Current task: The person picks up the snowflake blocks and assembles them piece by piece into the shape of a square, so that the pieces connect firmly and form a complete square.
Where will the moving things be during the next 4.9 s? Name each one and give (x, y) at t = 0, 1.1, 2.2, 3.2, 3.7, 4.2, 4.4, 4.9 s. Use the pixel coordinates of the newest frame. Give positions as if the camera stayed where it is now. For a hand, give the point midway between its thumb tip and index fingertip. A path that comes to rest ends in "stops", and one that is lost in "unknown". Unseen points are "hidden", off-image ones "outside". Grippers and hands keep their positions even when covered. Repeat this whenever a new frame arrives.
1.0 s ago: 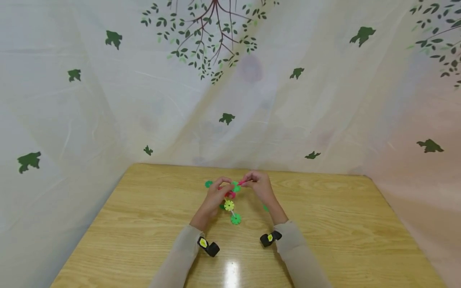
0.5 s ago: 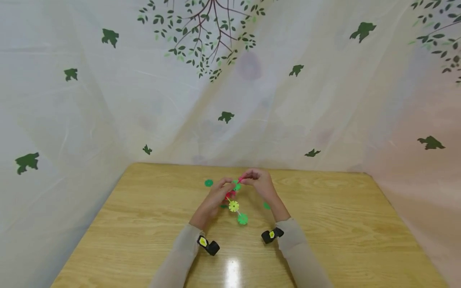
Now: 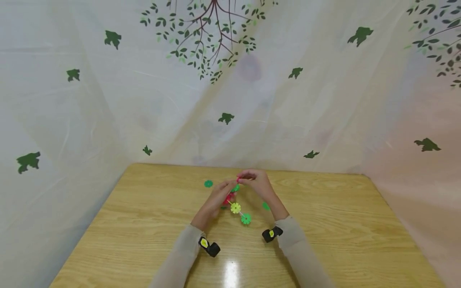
light green snowflake block: hidden (247, 184) (242, 175) (240, 175) (239, 176) (237, 181) stops
right hand: (238, 178) (247, 184) (245, 171) (243, 172) (241, 172) (239, 176) (240, 177) (261, 194)

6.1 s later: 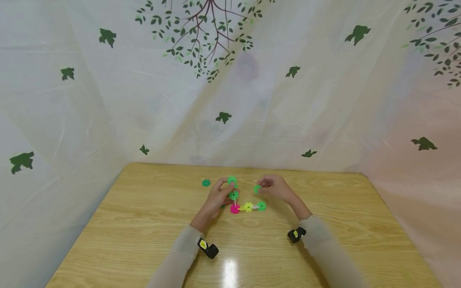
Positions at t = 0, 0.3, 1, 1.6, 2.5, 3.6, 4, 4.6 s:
multicolored snowflake block assembly: (241, 202) (242, 203) (240, 205) (240, 204) (240, 205) (231, 203) stops
light green snowflake block: (233, 180) (233, 182) (234, 185) (235, 184) (234, 185) (225, 183) stops
light green snowflake block: (257, 189) (246, 182) (241, 184) (242, 184) (241, 185) (232, 184) hidden hidden
right hand: (258, 188) (247, 183) (241, 184) (242, 185) (241, 185) (237, 185) (239, 181) (234, 188)

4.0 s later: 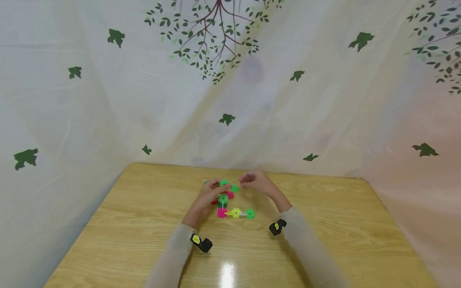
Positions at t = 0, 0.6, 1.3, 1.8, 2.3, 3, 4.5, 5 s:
light green snowflake block: (235, 188) (235, 188) (244, 183) (241, 183) stops

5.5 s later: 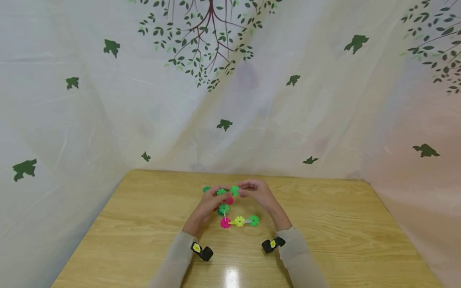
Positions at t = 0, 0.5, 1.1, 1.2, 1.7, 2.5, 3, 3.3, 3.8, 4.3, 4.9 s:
pink snowflake block: (230, 201) (230, 201) (230, 201) (229, 201) (235, 200) (240, 189) stops
left hand: (233, 191) (228, 190) (222, 184) (222, 185) (225, 187) (229, 191) stops
right hand: (239, 188) (238, 188) (233, 198) (231, 199) (235, 201) (242, 189) stops

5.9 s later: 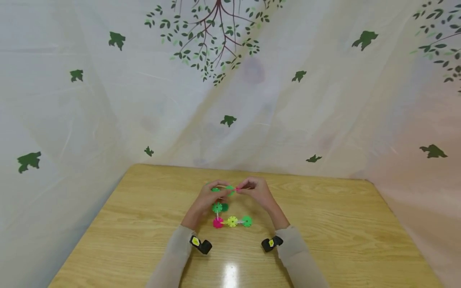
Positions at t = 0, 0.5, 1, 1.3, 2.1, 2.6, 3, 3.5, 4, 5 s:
multicolored snowflake block assembly: (224, 209) (217, 207) (217, 207) (217, 206) (216, 207) (217, 207) (218, 206) (218, 206) (219, 207) (213, 205)
light green snowflake block: (215, 190) (210, 188) (209, 187) (208, 187) (207, 188) (209, 187) (209, 188) (209, 188) (210, 189) (203, 186)
light green snowflake block: (230, 189) (224, 187) (224, 187) (222, 186) (220, 186) (221, 186) (221, 186) (222, 186) (223, 186) (216, 184)
pink snowflake block: (238, 190) (232, 188) (231, 189) (230, 188) (227, 187) (229, 186) (229, 187) (229, 187) (229, 187) (223, 184)
teal green snowflake block: (225, 207) (225, 207) (224, 208) (225, 204) (239, 188) (236, 183) (236, 184) (235, 184) (236, 184) (230, 181)
left hand: (231, 188) (226, 186) (225, 187) (224, 187) (224, 187) (226, 187) (226, 187) (227, 187) (227, 187) (221, 184)
right hand: (238, 189) (234, 194) (225, 205) (226, 205) (241, 185) (239, 181) (238, 181) (239, 182) (239, 182) (235, 181)

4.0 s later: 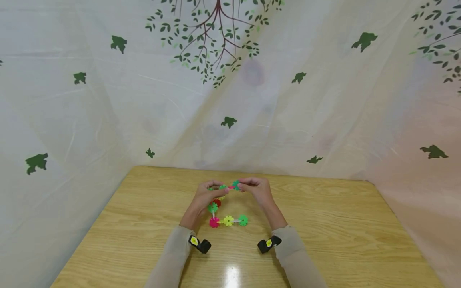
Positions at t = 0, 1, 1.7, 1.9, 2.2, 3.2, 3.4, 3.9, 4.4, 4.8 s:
multicolored snowflake block assembly: (220, 208) (214, 205) (211, 204) (210, 205) (215, 206) (234, 209) (234, 210) (236, 214) stops
pink snowflake block: hidden hidden hidden hidden hidden (225, 215) (225, 217) (230, 221) stops
light green snowflake block: (211, 190) (204, 187) (200, 186) (203, 189) (206, 194) (218, 210) (218, 213) (223, 219) stops
light green snowflake block: hidden hidden hidden hidden hidden (222, 204) (222, 206) (225, 212) stops
light green snowflake block: (223, 187) (216, 184) (213, 182) (212, 183) (213, 184) (225, 197) (225, 199) (226, 205) stops
pink snowflake block: (230, 188) (224, 185) (220, 183) (219, 184) (220, 183) (228, 191) (228, 192) (228, 196) stops
teal green snowflake block: (236, 185) (230, 182) (227, 180) (226, 181) (227, 180) (231, 184) (230, 186) (228, 189) stops
yellow snowflake block: (222, 196) (222, 196) (220, 195) (223, 197) (231, 196) (239, 186) (237, 187) (234, 190) stops
left hand: (228, 188) (222, 185) (218, 183) (217, 185) (220, 184) (229, 186) (229, 187) (228, 190) stops
right hand: (239, 183) (235, 182) (222, 196) (226, 199) (233, 196) (240, 187) (239, 188) (236, 190) stops

